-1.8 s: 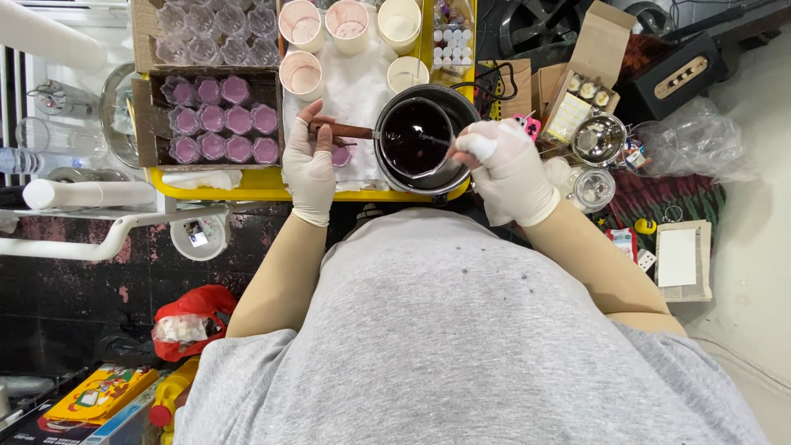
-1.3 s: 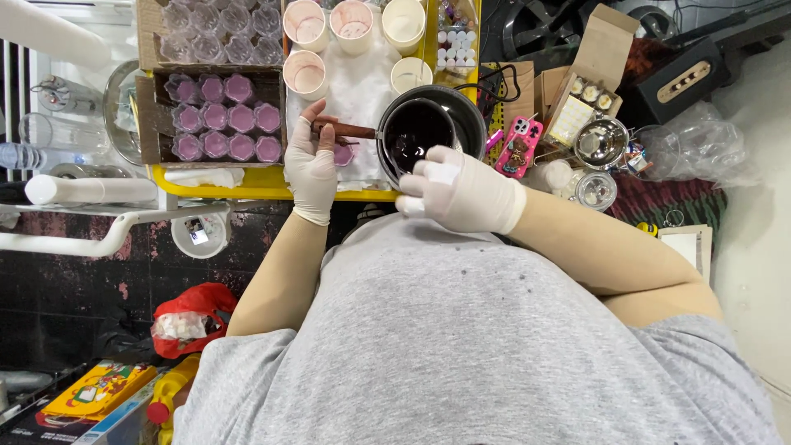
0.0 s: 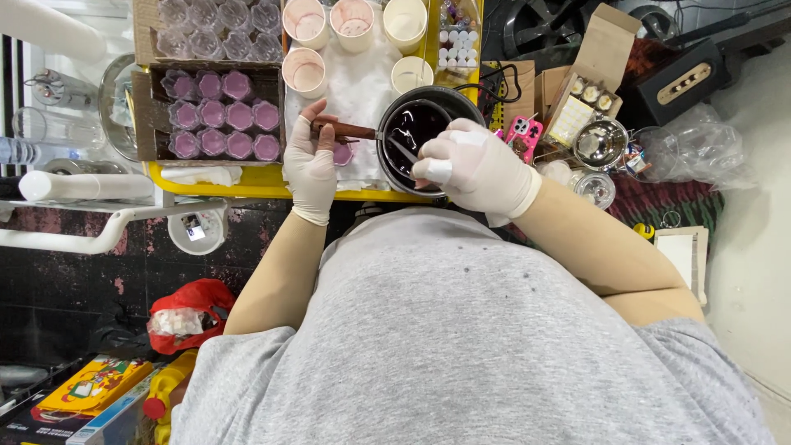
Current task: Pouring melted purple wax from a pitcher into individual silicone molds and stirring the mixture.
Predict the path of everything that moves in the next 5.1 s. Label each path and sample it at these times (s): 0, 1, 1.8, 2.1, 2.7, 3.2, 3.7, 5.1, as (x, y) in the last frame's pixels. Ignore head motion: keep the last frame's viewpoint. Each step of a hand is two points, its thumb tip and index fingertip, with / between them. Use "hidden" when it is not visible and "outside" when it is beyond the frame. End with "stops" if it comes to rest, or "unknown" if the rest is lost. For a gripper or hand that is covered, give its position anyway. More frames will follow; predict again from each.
long metal stirring spoon: (405, 152) (418, 178) (398, 99) (444, 84) (440, 179) (451, 170) (449, 151) (456, 140)
left hand: (332, 126)/(325, 102) (332, 127)/(325, 102) (332, 130)/(326, 104) (335, 130)/(328, 105) (337, 131)/(332, 109) (333, 129)/(328, 107) (329, 130)/(328, 109) (328, 109)/(324, 87)
right hand: (436, 181)/(420, 178) (425, 203)/(428, 197) (396, 80)/(396, 74) (454, 48)/(456, 57) (456, 188)/(454, 186) (460, 190)/(465, 187) (453, 167)/(459, 166) (459, 162)/(461, 159)

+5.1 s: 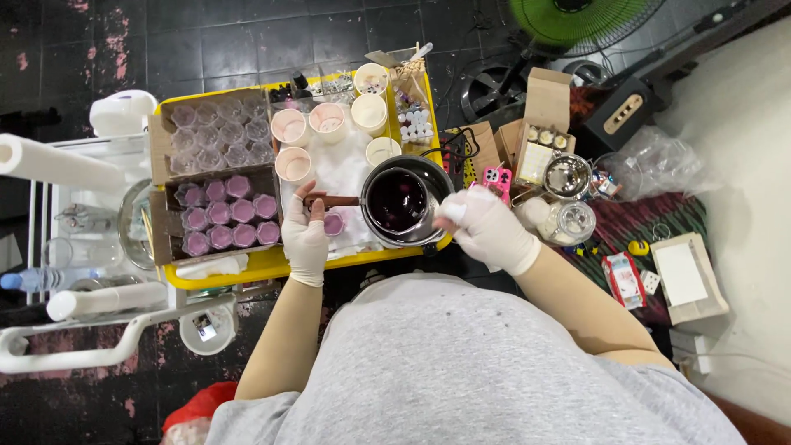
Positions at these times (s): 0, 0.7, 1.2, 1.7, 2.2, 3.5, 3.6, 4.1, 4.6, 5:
long metal stirring spoon: (433, 208) (437, 221) (430, 215) (426, 190) (419, 213) (425, 211) (437, 194) (445, 183) stops
left hand: (321, 201)/(315, 183) (326, 199)/(320, 180) (339, 199)/(334, 179) stops
right hand: (440, 226)/(440, 223) (446, 232)/(449, 230) (440, 210)/(441, 209) (437, 207)/(435, 206) (429, 210)/(424, 211) (434, 199)/(432, 201) (444, 199)/(449, 198) (452, 195)/(457, 191) stops

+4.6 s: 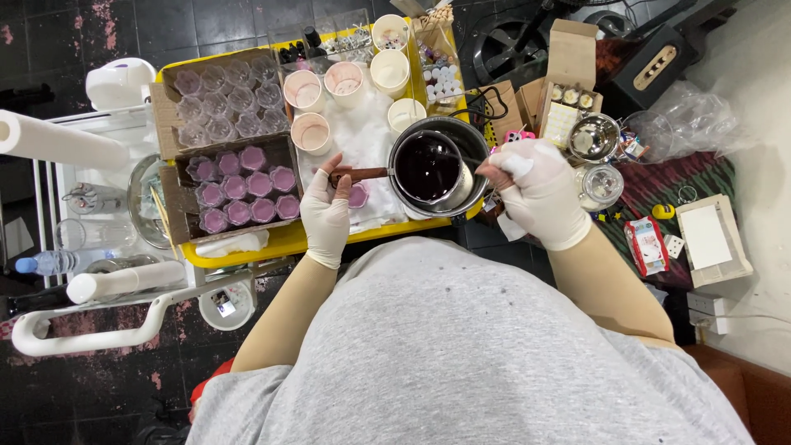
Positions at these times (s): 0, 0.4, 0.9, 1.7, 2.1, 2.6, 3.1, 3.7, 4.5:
long metal stirring spoon: (472, 161) (473, 163) (472, 161) (457, 176) (463, 174) (461, 159) (480, 159) (474, 161) (486, 154)
right hand: (479, 172)/(488, 170) (480, 170)/(491, 166) (481, 167)/(491, 167) (467, 175)/(471, 179) (472, 170)/(478, 171) (495, 159)/(487, 164) (533, 149)/(519, 160) (519, 150)/(506, 159) (526, 133)/(517, 143)

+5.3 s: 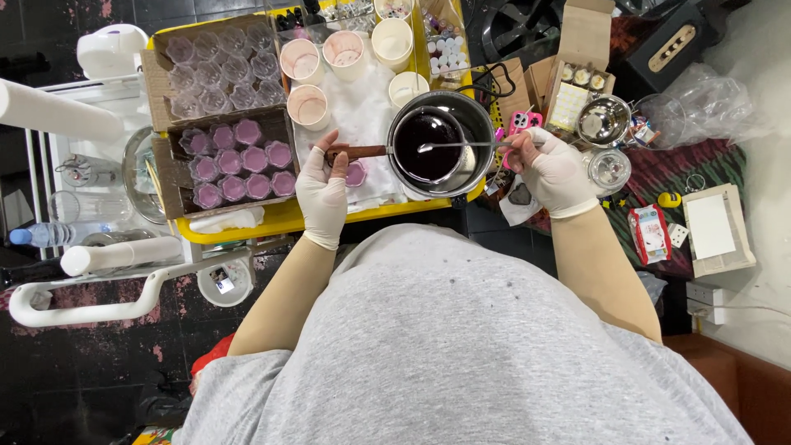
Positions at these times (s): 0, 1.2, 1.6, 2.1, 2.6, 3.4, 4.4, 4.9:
long metal stirring spoon: (480, 145) (507, 137) (495, 128) (484, 134) (483, 137) (483, 142) (500, 133) (470, 186)
flower-shaped mold with purple wax: (353, 174) (353, 174) (353, 174) (353, 174) (354, 177) (333, 232) (404, 151) (423, 157)
left hand: (346, 155)/(337, 132) (346, 156)/(337, 132) (346, 154)/(338, 132) (347, 158)/(307, 123) (374, 192)/(351, 165) (365, 244)/(332, 210) (423, 161)/(398, 130) (452, 164)/(422, 136)
right hand: (526, 138)/(516, 145) (553, 137)/(550, 144) (552, 117)/(531, 127) (546, 115)/(526, 130) (545, 123)/(523, 135) (509, 154)/(509, 148) (554, 147)/(568, 133) (484, 225)/(491, 228)

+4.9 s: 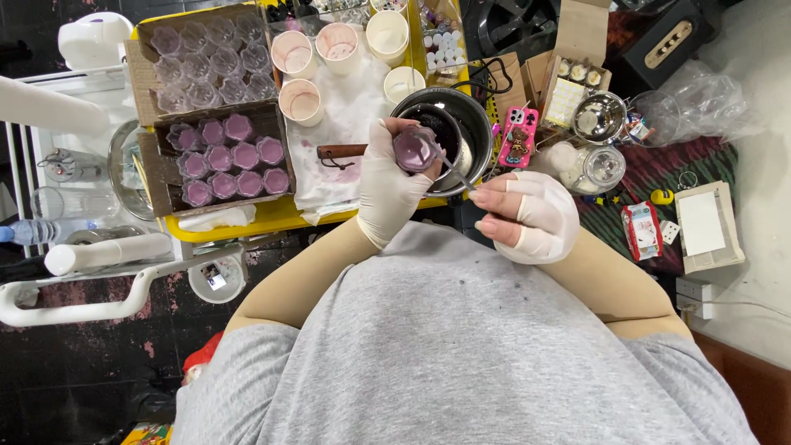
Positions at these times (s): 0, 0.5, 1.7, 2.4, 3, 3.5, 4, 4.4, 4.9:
long metal stirring spoon: (462, 178) (438, 172) (447, 148) (439, 165) (435, 171) (440, 175) (465, 160) (503, 114) (493, 133)
flower-shaped mold with purple wax: (415, 148) (408, 149) (426, 159) (420, 156) (423, 153) (418, 147) (415, 146) (400, 144) (353, 146)
left hand: (444, 155)/(414, 127) (431, 152)/(406, 127) (443, 167)/(422, 136) (442, 157)/(419, 132) (441, 149)/(421, 133) (444, 151)/(419, 128) (441, 156)/(415, 129) (430, 153)/(398, 127) (386, 149)/(349, 128)
right hand: (477, 218)/(484, 221) (452, 224)/(457, 221) (466, 145)/(471, 156) (444, 203)/(450, 201) (443, 217)/(441, 212) (457, 228)/(453, 226) (521, 178)/(528, 175) (566, 97)/(568, 80) (537, 122)/(540, 118)

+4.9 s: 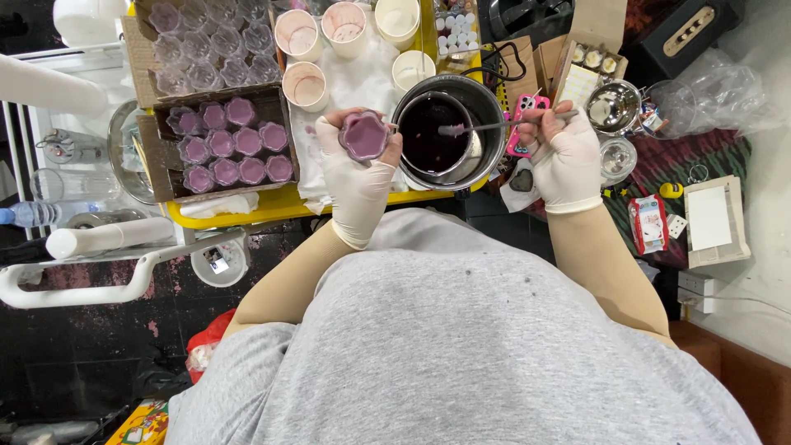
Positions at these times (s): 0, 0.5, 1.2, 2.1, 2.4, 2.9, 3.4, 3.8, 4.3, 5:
long metal stirring spoon: (507, 124) (512, 126) (515, 123) (521, 115) (519, 111) (523, 113) (530, 112) (548, 106) (516, 124) (477, 143)
flower-shaped mold with purple wax: (365, 135) (370, 137) (372, 138) (373, 139) (375, 139) (375, 140) (375, 141) (377, 142) (417, 137) (428, 127)
left hand: (398, 138)/(360, 116) (404, 142)/(368, 117) (407, 145)/(369, 117) (409, 145)/(371, 119) (410, 146)/(371, 118) (409, 148)/(373, 120) (411, 149)/(373, 121) (411, 150)/(376, 122) (428, 159)/(404, 114) (431, 149)/(420, 105)
right hand: (553, 113)/(557, 108) (557, 110)/(561, 106) (560, 104)/(563, 101) (569, 96)/(572, 92) (568, 92)/(573, 89) (571, 92)/(574, 90) (581, 94)/(583, 90) (603, 89)/(608, 83) (588, 164)/(577, 154) (498, 176)/(498, 185)

